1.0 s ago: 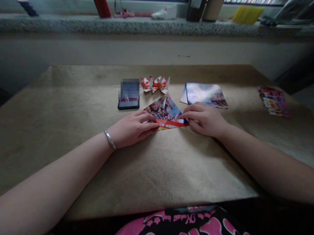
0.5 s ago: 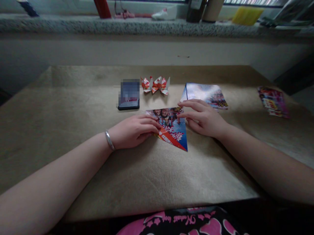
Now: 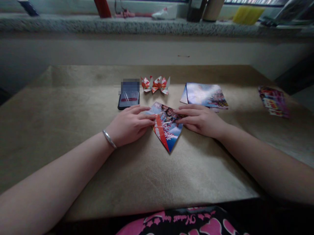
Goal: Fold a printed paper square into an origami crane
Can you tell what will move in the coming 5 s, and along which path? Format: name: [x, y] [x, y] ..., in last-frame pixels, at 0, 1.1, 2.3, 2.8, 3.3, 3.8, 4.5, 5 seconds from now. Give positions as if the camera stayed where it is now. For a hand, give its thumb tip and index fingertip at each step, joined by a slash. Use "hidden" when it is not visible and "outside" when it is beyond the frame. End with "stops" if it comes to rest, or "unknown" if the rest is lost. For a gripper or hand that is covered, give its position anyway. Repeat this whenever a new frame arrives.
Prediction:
red and blue printed origami paper: [167, 125] [167, 119] [176, 122] [176, 121] [176, 119] [174, 115] [175, 117] [177, 118]
left hand: [150, 125]/[156, 124] [152, 140]/[164, 129] [151, 131]/[165, 124] [154, 134]/[169, 131] [154, 135]/[165, 130] [153, 134]/[167, 130] [154, 136]/[165, 133] [155, 136]/[161, 136]
right hand: [184, 123]/[177, 123] [183, 129]/[177, 128] [183, 121]/[189, 123] [185, 117]/[189, 118] [182, 117]/[185, 118] [184, 122]/[183, 123] [185, 129]/[183, 130] [182, 121]/[187, 124]

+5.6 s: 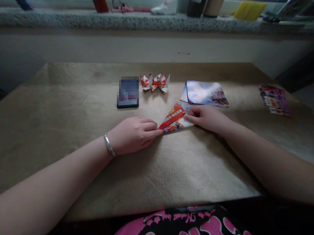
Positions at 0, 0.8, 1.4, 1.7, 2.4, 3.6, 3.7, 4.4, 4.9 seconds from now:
red and blue printed origami paper: [177, 117] [172, 118] [170, 120] [171, 119] [173, 118] [170, 118] stops
left hand: [157, 137]/[164, 134] [156, 135]/[161, 133] [155, 137]/[157, 136] [154, 137]/[157, 136] [154, 136]/[161, 131] [155, 138]/[163, 135] [156, 138]/[164, 135] [159, 137]/[163, 135] [157, 137]/[160, 134]
right hand: [184, 117]/[194, 121] [181, 116]/[173, 110] [177, 144]/[176, 133] [176, 133]/[181, 129] [174, 123]/[182, 123] [167, 127]/[171, 126] stops

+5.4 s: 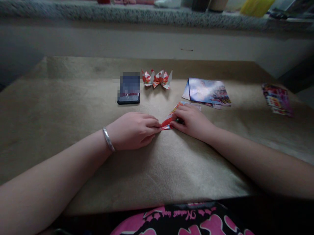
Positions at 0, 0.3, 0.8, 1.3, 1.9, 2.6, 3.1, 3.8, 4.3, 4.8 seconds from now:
left hand: [156, 134]/[162, 132] [151, 134]/[159, 134] [150, 132]/[156, 134] [157, 137]/[166, 130] [156, 137]/[163, 133] [157, 137]/[167, 131] [157, 136]/[166, 132] stops
right hand: [171, 123]/[174, 122] [171, 124]/[174, 123] [171, 124]/[175, 124] [170, 124]/[174, 123] [172, 128]/[167, 128] [175, 129]/[167, 128] [174, 130]/[166, 129] [181, 126]/[170, 127] [186, 122]/[174, 125] [193, 118]/[184, 123]

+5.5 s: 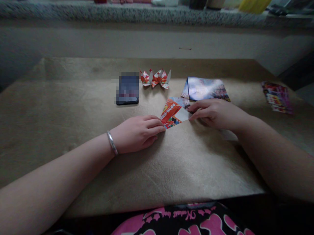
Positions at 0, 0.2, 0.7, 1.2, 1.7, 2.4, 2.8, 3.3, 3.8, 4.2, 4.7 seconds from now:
left hand: [157, 135]/[166, 131] [157, 136]/[166, 131] [157, 136]/[166, 132] [157, 135]/[165, 131] [160, 136]/[167, 129] [150, 139]/[161, 139] [148, 139]/[160, 140] [144, 138]/[158, 141] [146, 138]/[155, 142] [154, 138]/[159, 140] [154, 137]/[156, 142]
right hand: [200, 116]/[190, 121] [200, 115]/[192, 122] [204, 115]/[194, 120] [195, 117]/[185, 120] [179, 127]/[168, 128] [183, 129]/[170, 128] [185, 129]/[171, 129] [186, 130]/[172, 129] [186, 130]/[172, 130] [186, 129]/[173, 129] [199, 118]/[194, 125]

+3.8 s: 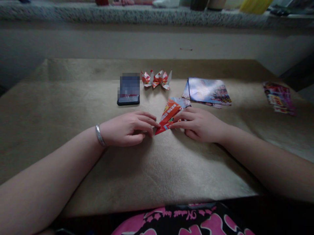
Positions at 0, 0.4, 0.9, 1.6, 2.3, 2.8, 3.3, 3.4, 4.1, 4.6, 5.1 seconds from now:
red and blue printed origami paper: [172, 113] [171, 112] [173, 115] [173, 114] [172, 122] [171, 122] [172, 123] [171, 122] [173, 123] stops
left hand: [144, 136]/[153, 140] [152, 135]/[157, 137] [152, 134]/[154, 139] [154, 131]/[156, 133] [157, 137]/[166, 121] [160, 132]/[168, 120] [160, 133]/[165, 117] [161, 133]/[164, 117] [166, 131]/[168, 111] [168, 136]/[165, 108] [167, 135]/[167, 105]
right hand: [185, 128]/[171, 128] [185, 127]/[171, 127] [198, 116]/[192, 123] [196, 113]/[190, 114] [186, 113]/[178, 110] [187, 113]/[179, 109] [190, 123]/[189, 124] [190, 126]/[187, 124] [188, 129]/[181, 119] stops

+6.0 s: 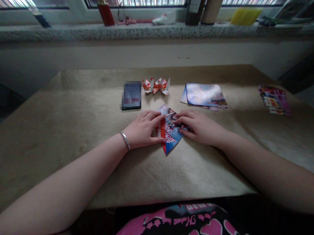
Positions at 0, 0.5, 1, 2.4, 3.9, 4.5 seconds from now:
left hand: [166, 141]/[166, 117] [158, 133]/[161, 123] [160, 134]/[159, 120] [164, 140]/[170, 126] [165, 143]/[170, 127] [166, 143]/[170, 126]
right hand: [180, 131]/[175, 125] [181, 130]/[175, 124] [180, 137]/[174, 130] [181, 127]/[178, 129] [182, 115]/[183, 111] [184, 118]/[178, 121]

